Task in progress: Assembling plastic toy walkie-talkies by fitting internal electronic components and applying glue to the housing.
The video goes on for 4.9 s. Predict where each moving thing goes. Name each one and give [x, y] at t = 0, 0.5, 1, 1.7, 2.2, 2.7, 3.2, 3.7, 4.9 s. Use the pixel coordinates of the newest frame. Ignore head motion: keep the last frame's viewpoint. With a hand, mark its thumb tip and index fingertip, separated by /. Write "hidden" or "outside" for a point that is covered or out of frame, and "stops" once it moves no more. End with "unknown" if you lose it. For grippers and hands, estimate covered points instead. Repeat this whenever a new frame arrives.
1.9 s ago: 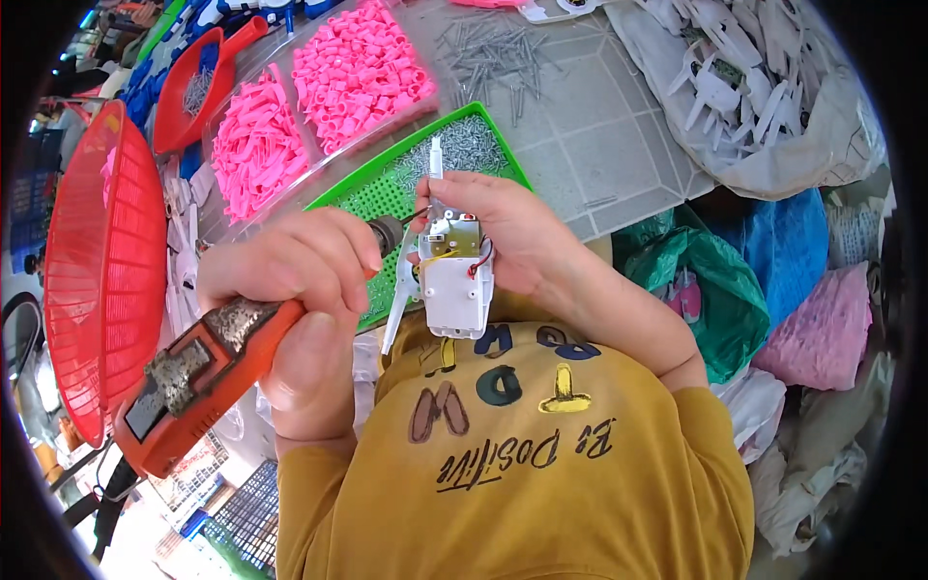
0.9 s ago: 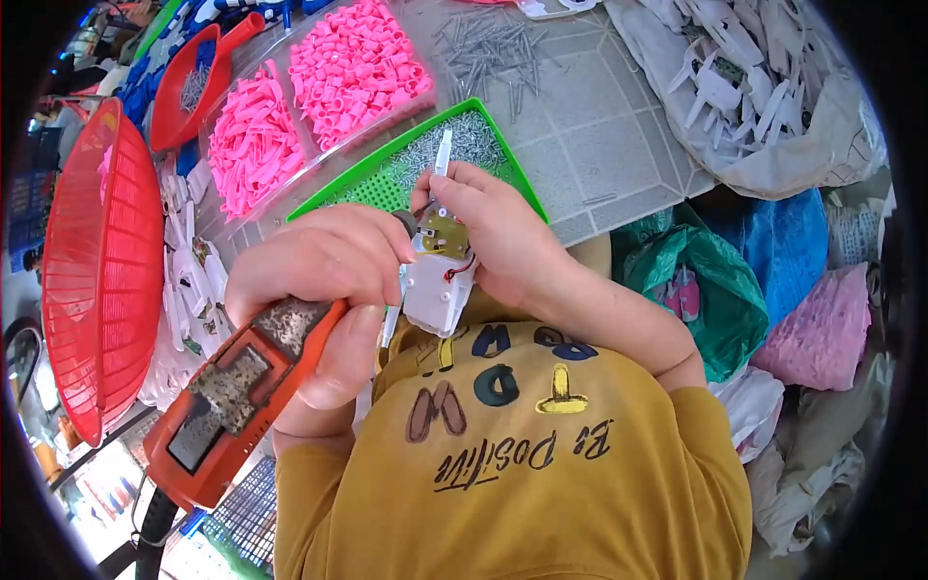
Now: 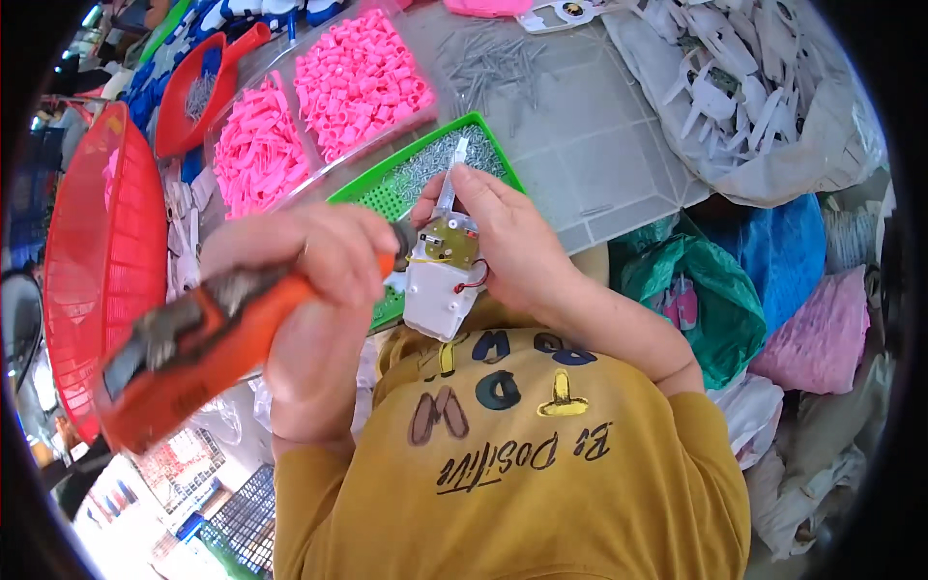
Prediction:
orange electric screwdriver: [225, 341] [365, 461] [256, 439] stops
white walkie-talkie body with circuit board: [445, 268] [555, 249] [569, 264] [600, 192] [671, 150] [655, 128] [626, 132] [596, 188] [528, 202]
white front shell with speaker: [451, 283] [493, 251] [518, 295] [542, 235] [590, 180] [579, 216] [621, 229] [598, 263] [526, 267]
left hand: [330, 300]/[311, 182] [273, 496]/[487, 407] [548, 149]/[555, 140] [569, 65]/[577, 63] [582, 189]/[611, 105] [557, 227]/[609, 124] [543, 226]/[614, 175] [549, 192]/[562, 138] [525, 124]/[532, 116]
right hand: [460, 165]/[431, 192] [562, 154]/[517, 150] [562, 187]/[516, 174] [614, 186]/[565, 151] [699, 160]/[653, 98] [644, 147]/[661, 87] [634, 157]/[624, 88] [621, 174]/[576, 130] [520, 196]/[510, 143]

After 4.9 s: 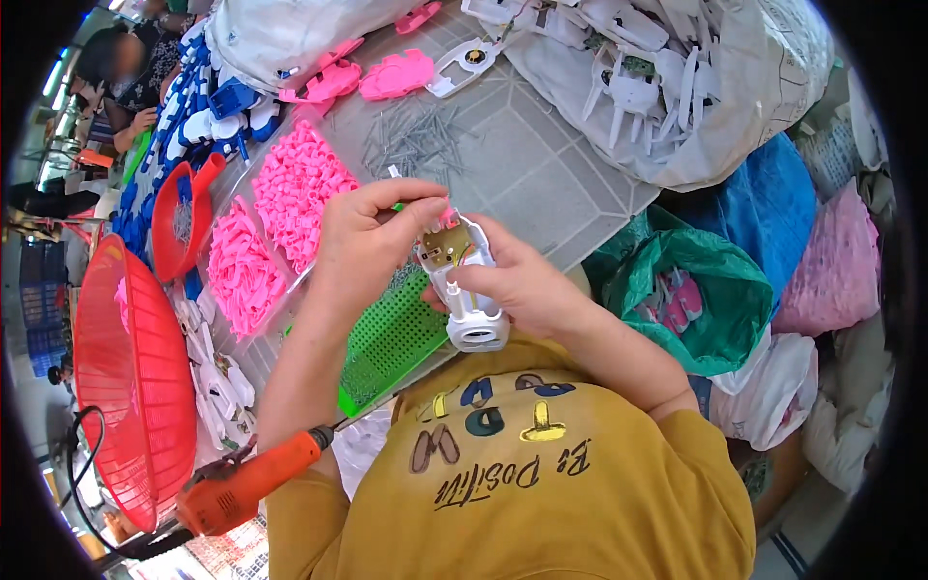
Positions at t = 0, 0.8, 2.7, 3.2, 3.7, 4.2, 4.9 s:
white walkie-talkie body with circuit board: [464, 273] [472, 272] [584, 213] [516, 231] [512, 212] [501, 207] [509, 211]
white front shell with speaker: [477, 331] [485, 332] [583, 282] [539, 304] [529, 292] [512, 296] [506, 301]
small pink knob: [447, 216] [465, 207] [604, 148] [513, 163] [515, 138] [513, 131] [523, 139]
long pink side button: hidden hidden hidden hidden hidden [435, 208] [457, 200]
left hand: [435, 209]/[441, 197] [445, 202]/[442, 186] [409, 168]/[399, 165] [224, 230]/[227, 221] [234, 243]/[230, 240] [411, 214]/[423, 191] [450, 215]/[448, 177]
right hand: [450, 273]/[438, 222] [463, 269]/[448, 216] [563, 202]/[533, 150] [518, 230]/[488, 184] [540, 215]/[504, 163] [507, 201]/[474, 156] [508, 208]/[490, 151]

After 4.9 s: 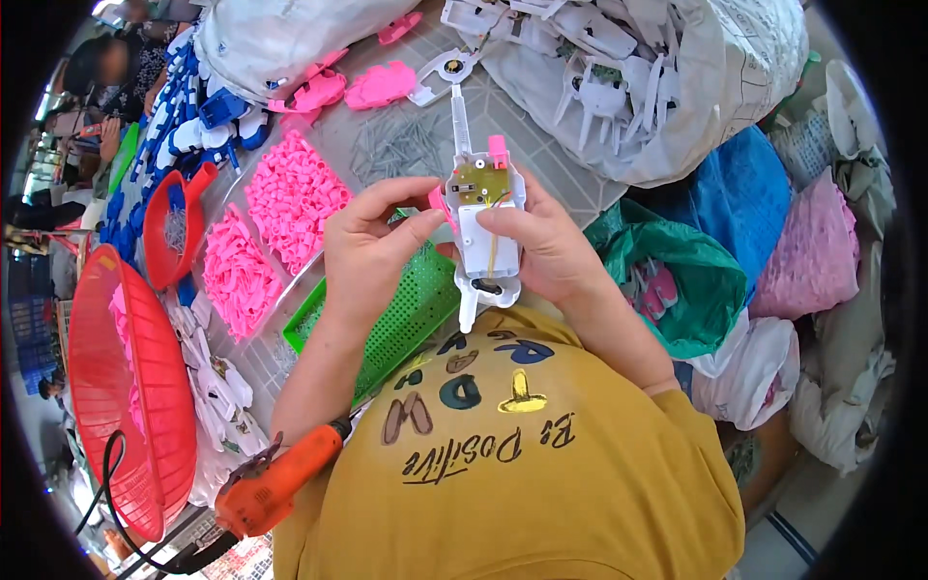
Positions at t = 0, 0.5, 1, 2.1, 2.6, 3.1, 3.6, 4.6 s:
white walkie-talkie body with circuit board: [486, 213] [486, 214] [489, 222] [497, 228] [494, 234] [494, 242] [483, 268] [509, 173]
white front shell with speaker: [486, 291] [481, 292] [480, 294] [477, 295] [478, 301] [480, 306] [493, 335] [454, 215]
small pink knob: [497, 149] [498, 154] [501, 165] [512, 180] [505, 176] [499, 183] [480, 212] [543, 119]
long pink side button: [441, 204] [442, 204] [454, 218] [459, 225] [453, 237] [447, 248] [442, 258] [487, 137]
left hand: [434, 218]/[432, 184] [434, 216]/[432, 182] [439, 205]/[443, 182] [452, 211]/[460, 193] [455, 212]/[460, 195] [458, 209]/[457, 193] [462, 205]/[469, 186] [500, 262]/[449, 178]
right hand: [485, 211]/[468, 160] [481, 218]/[477, 161] [479, 222]/[476, 163] [484, 239]/[489, 169] [482, 234]/[479, 180] [479, 239]/[477, 185] [475, 269]/[456, 211] [504, 162]/[501, 126]

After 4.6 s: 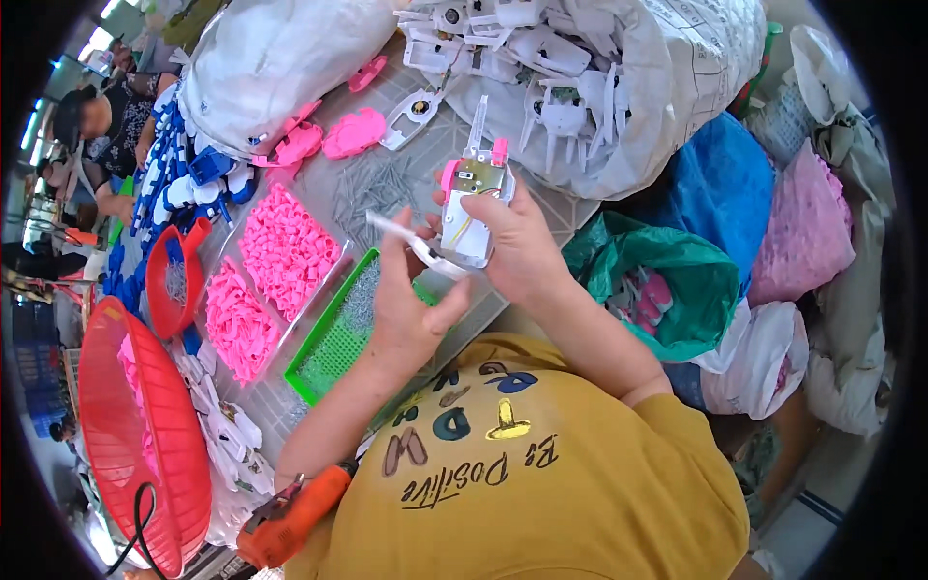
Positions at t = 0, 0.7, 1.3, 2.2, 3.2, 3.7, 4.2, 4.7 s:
white walkie-talkie body with circuit board: [474, 207] [452, 232] [445, 236] [461, 241] [479, 242] [494, 248] [491, 246] [488, 258]
white front shell with speaker: [428, 252] [427, 234] [422, 240] [443, 233] [479, 248] [498, 255] [495, 253] [500, 264]
small pink knob: [500, 151] [445, 182] [433, 189] [455, 202] [507, 209] [528, 229] [522, 227] [531, 204]
long pink side button: [450, 175] [439, 215] hidden hidden [448, 228] [464, 253] [459, 254] [494, 234]
left hand: [476, 292]/[420, 218] [430, 256]/[419, 213] [426, 258]/[419, 221] [446, 267]/[431, 222] [463, 277]/[450, 235] [470, 286]/[466, 259] [471, 287]/[464, 257] [493, 303]/[464, 252]
right hand: [467, 198]/[463, 163] [443, 234]/[448, 189] [438, 236]/[442, 195] [461, 231]/[454, 204] [484, 227]/[461, 202] [499, 266]/[475, 217] [488, 267]/[472, 223] [537, 218]/[488, 210]

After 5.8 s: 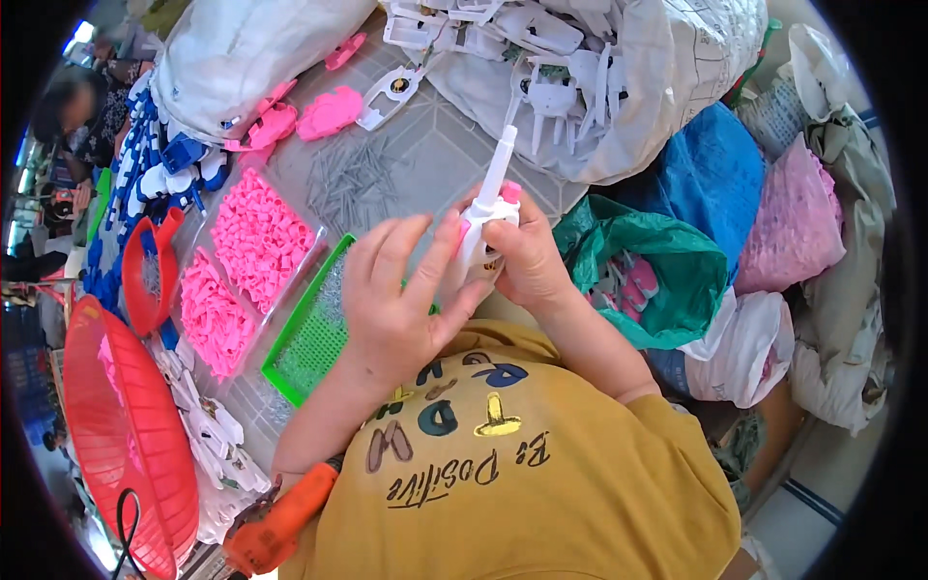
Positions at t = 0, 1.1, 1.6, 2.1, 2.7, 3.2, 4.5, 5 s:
white walkie-talkie body with circuit board: [483, 239] [450, 300] [454, 270] [478, 234] [475, 234] [476, 227] [466, 222] [403, 240]
white front shell with speaker: [490, 246] [453, 306] [456, 272] [480, 235] [475, 236] [473, 239] hidden hidden
small pink knob: [510, 191] [454, 248] [465, 214] [503, 183] [502, 183] hidden [495, 194] [437, 192]
long pink side button: [463, 232] [418, 304] [423, 252] [454, 209] [451, 207] hidden [432, 196] [375, 237]
pink faceplate: [329, 113] [329, 113] [329, 113] [329, 113] [324, 120] [458, 221] [464, 246] [390, 270]
left hand: [469, 288]/[452, 217] [392, 246]/[397, 222] [335, 137]/[323, 110] [320, 100]/[323, 75] [329, 118]/[333, 93] [426, 280]/[408, 217] [456, 281]/[430, 217] [412, 284]/[384, 251]
right hand: [491, 226]/[473, 191] [424, 289]/[404, 259] [446, 225]/[428, 214] [479, 191]/[461, 175] [484, 189]/[466, 177] [509, 153]/[458, 156] [439, 231]/[456, 166] [394, 275]/[382, 187]

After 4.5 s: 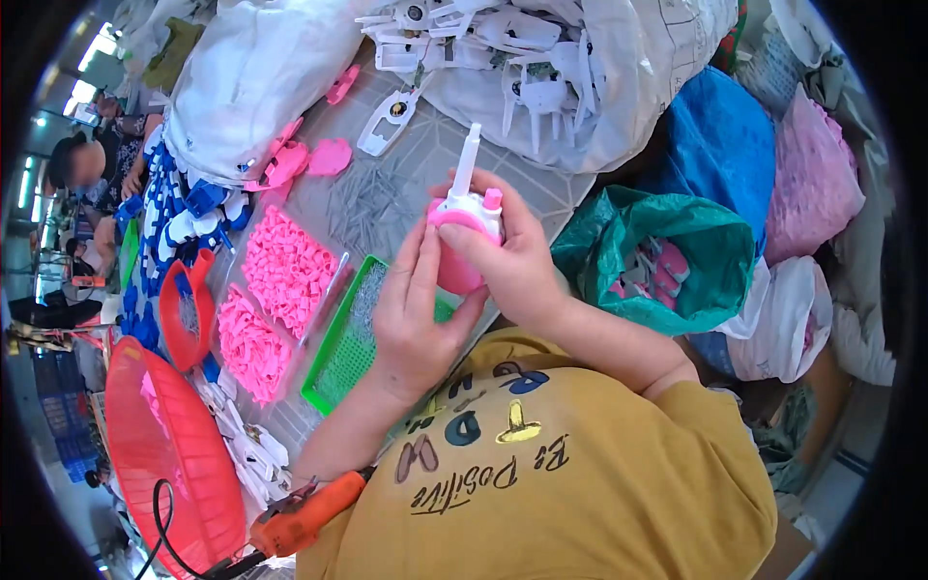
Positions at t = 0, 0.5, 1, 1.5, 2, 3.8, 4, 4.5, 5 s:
orange electric screwdriver: [306, 515] [306, 515] [306, 515] [306, 515] [306, 515] [286, 437] [308, 442] [314, 448] [306, 384]
white walkie-talkie body with circuit board: [470, 228] [412, 254] [393, 280] [393, 248] [393, 251] [474, 342] [482, 313] [476, 309] [471, 318]
small pink knob: [493, 197] [436, 204] [369, 210] [393, 204] [355, 207] [429, 308] [444, 267] [438, 274] [431, 284]
long pink side button: [434, 209] [386, 254] [396, 241] [406, 228] [415, 216] [480, 301] [497, 276] [488, 275] [479, 283]
pink faceplate: [461, 249] [399, 278] [349, 289] [349, 260] hidden hidden hidden hidden hidden
left hand: [471, 287]/[433, 228] [427, 294]/[398, 267] [373, 302]/[395, 271] [392, 289]/[356, 256] [380, 280]/[366, 256] [346, 415]/[293, 374] [362, 398]/[321, 379] [370, 393]/[330, 380] [369, 336]/[321, 298]
right hand: [443, 240]/[453, 177] [404, 285]/[385, 207] [373, 255]/[338, 204] [396, 265]/[379, 209] [378, 253]/[369, 206] [458, 318]/[442, 300] [465, 305]/[452, 287] [462, 301]/[453, 281] [454, 308]/[449, 290]

